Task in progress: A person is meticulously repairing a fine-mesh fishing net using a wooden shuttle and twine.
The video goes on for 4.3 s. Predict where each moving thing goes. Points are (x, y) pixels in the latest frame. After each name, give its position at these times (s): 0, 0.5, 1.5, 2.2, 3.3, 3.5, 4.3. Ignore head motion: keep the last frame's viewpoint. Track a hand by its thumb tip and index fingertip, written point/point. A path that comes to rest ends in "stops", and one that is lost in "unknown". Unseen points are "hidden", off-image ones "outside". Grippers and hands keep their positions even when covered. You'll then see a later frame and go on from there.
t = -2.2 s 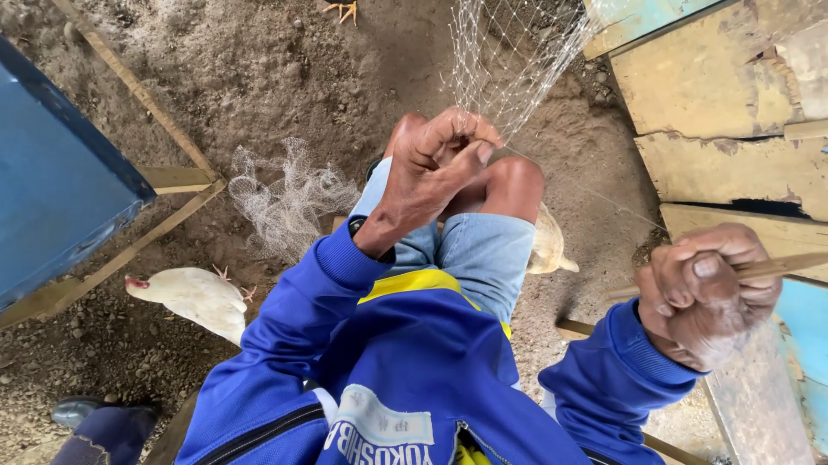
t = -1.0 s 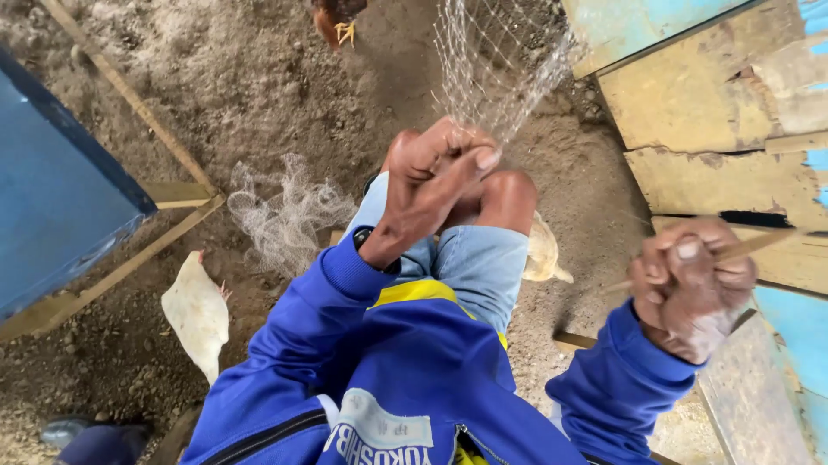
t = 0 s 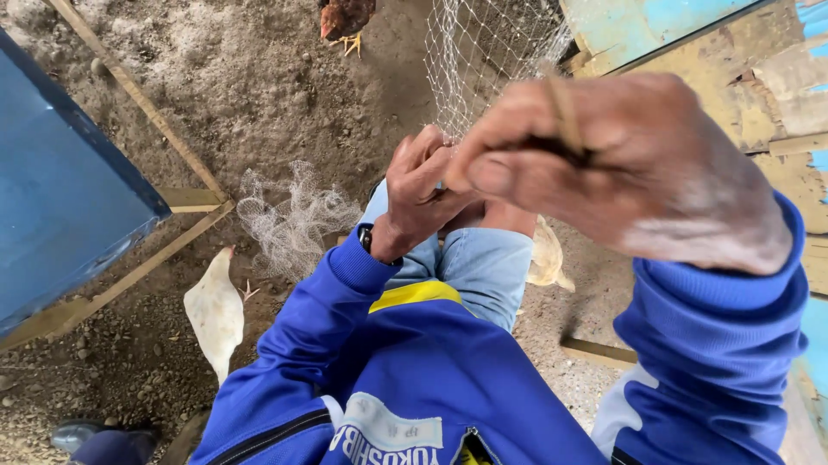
wooden netting shuttle: (564, 119) (557, 137) (550, 153) (495, 188) (508, 262) (503, 261) (475, 273)
fine-mesh fishing net: (485, 52) (492, 62) (500, 76) (500, 67) (507, 90) (501, 97) (507, 111)
left hand: (478, 175)/(463, 163) (478, 159)/(477, 162) (486, 166)/(485, 163) (494, 157)/(493, 157) (492, 177)/(490, 168) (490, 183)/(486, 177) (484, 194)/(484, 200)
right hand: (481, 185)/(453, 177) (754, 72)/outside (519, 155)/(514, 147) (484, 232)/(495, 222) (513, 258)/(498, 247) (508, 260)/(493, 248) (475, 284)/(465, 266)

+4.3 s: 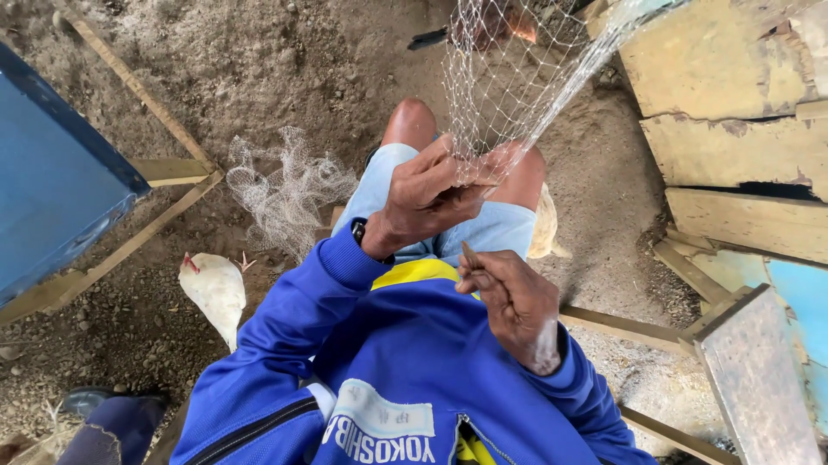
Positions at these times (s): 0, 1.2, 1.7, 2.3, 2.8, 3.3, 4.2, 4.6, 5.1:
wooden netting shuttle: (475, 264) hidden (710, 138) (562, 127) (530, 131) (536, 121) (577, 254) (606, 119) (594, 90)
fine-mesh fishing net: (515, 80) (481, 45) (505, 46) (515, 46) (517, 50) (517, 53) (506, 46) (506, 51) (510, 54)
left hand: (486, 176)/(486, 184) (450, 144)/(459, 146) (486, 155)/(484, 163) (491, 154)/(491, 150) (492, 159)/(490, 161) (497, 163)/(495, 160) (486, 142)/(476, 152) (488, 153)/(478, 164) (492, 160)/(481, 167)

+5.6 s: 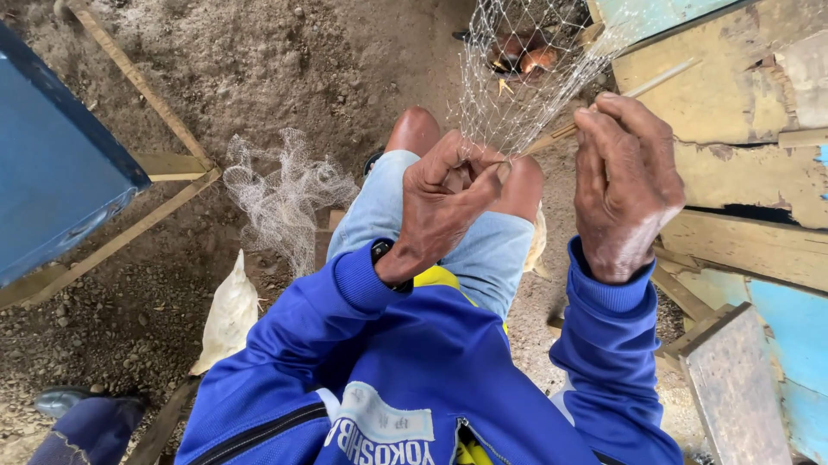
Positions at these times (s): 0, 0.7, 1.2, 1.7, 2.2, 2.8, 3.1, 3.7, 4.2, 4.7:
wooden netting shuttle: (599, 114) (582, 119) (576, 124) (577, 114) (569, 114) (545, 137) (531, 161) (488, 233) (643, 261) (577, 224)
left hand: (502, 169)/(498, 173) (503, 168)/(499, 169) (503, 166)/(497, 167) (508, 174)/(499, 174) (511, 177)/(517, 169) (516, 184)/(509, 180) (517, 183)/(513, 173) (504, 176)/(505, 166) (507, 175)/(511, 163) (512, 172)/(514, 171)
right hand: (586, 117)/(584, 113) (574, 121)/(570, 118) (571, 124)/(569, 121) (563, 128)/(569, 120) (524, 173)/(563, 115) (497, 227)/(546, 139) (513, 229)/(556, 167) (463, 258)/(476, 277) (647, 270)/(645, 251) (568, 208)/(566, 197)

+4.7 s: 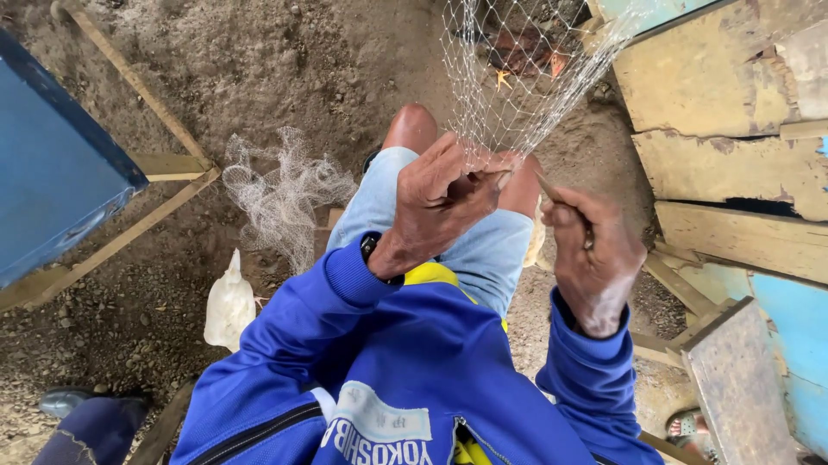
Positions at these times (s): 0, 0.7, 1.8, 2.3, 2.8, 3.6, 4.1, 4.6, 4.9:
wooden netting shuttle: (572, 217) (555, 226) (610, 220) (728, 314) (600, 361) (460, 348) (449, 317) (438, 305) (443, 308)
fine-mesh fishing net: (520, 71) (516, 72) (522, 74) (516, 78) (536, 85) (535, 96) (537, 106) stops
left hand: (505, 165)/(506, 164) (505, 168)/(503, 167) (499, 167)/(510, 170) (498, 173)/(503, 167) (511, 182)/(521, 180) (508, 193)/(516, 187) (505, 198)/(513, 194) (503, 203)/(511, 208) (505, 201)/(516, 204)
right hand: (563, 201)/(561, 190) (538, 211)/(532, 203) (586, 203)/(586, 189) (737, 319)/(759, 317) (582, 390)/(591, 380) (467, 351)/(448, 341) (443, 320)/(435, 312) (439, 308)/(427, 297) (437, 307)/(429, 297)

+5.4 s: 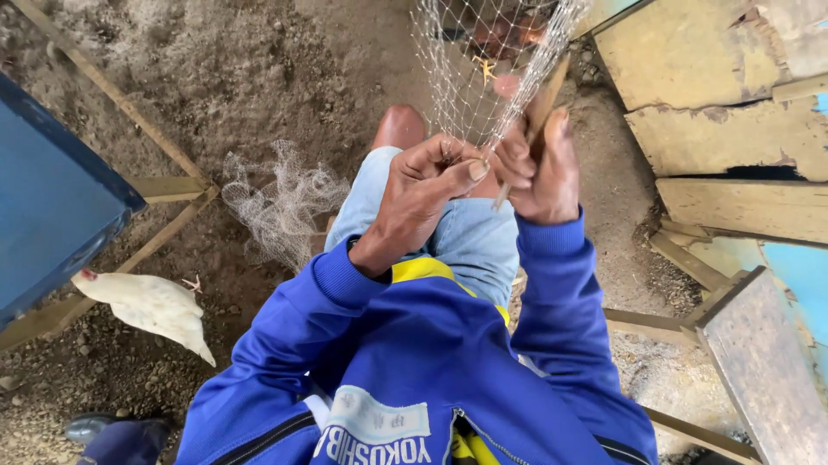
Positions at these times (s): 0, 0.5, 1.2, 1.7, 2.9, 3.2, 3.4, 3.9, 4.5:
wooden netting shuttle: (533, 132) (541, 169) (531, 173) (562, 154) (512, 346) (469, 368) (450, 311) (516, 296) (537, 192)
fine-mesh fishing net: (489, 67) (482, 52) (496, 28) (506, 23) (510, 42) (508, 55) (500, 62) (508, 59) (478, 75)
left hand: (485, 167)/(483, 162) (464, 144)/(464, 135) (479, 105)/(487, 106) (505, 102)/(511, 101) (501, 144)/(506, 141) (496, 155)/(505, 145) (499, 160)/(506, 153) (502, 158)/(508, 151) (468, 151)/(473, 147)
right hand: (565, 113)/(517, 89) (519, 164)/(522, 156) (501, 151)/(506, 152) (526, 141)/(531, 142) (494, 345)/(488, 331) (439, 385)/(442, 357) (439, 313)/(434, 307) (512, 292)/(506, 275) (542, 190)/(538, 178)

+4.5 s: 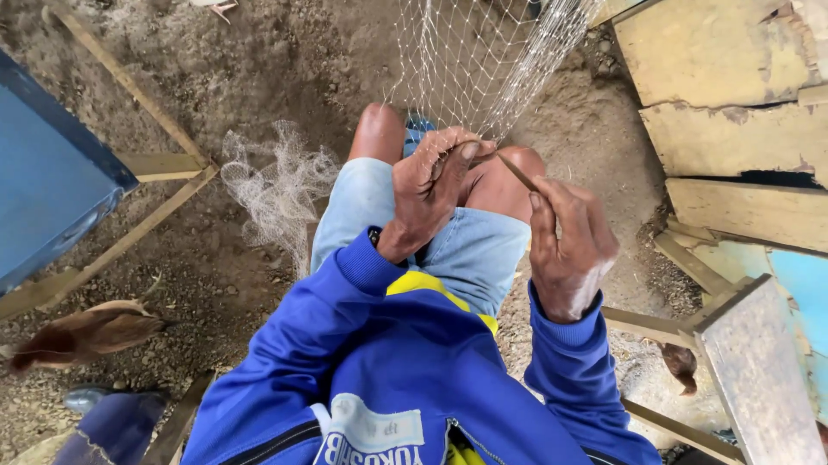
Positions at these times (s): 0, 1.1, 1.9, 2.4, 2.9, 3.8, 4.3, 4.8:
wooden netting shuttle: (537, 194) (469, 266) (284, 441) (321, 445) (325, 441) (302, 424) (610, 298) (592, 233)
fine-mesh fishing net: (481, 65) (520, 75) (528, 115) (514, 108) (520, 114) (540, 116) (507, 101) (512, 98)
left hand: (467, 147)/(472, 142) (500, 202)/(509, 191) (512, 221)/(520, 211) (498, 211)/(510, 205) (506, 214)/(523, 200) (537, 247)/(541, 223) (503, 204)/(525, 195) (500, 204)/(510, 181)
right hand: (542, 191)/(539, 178) (460, 294)/(476, 276) outside outside outside outside (580, 256)/(587, 243) (599, 230)/(587, 221)

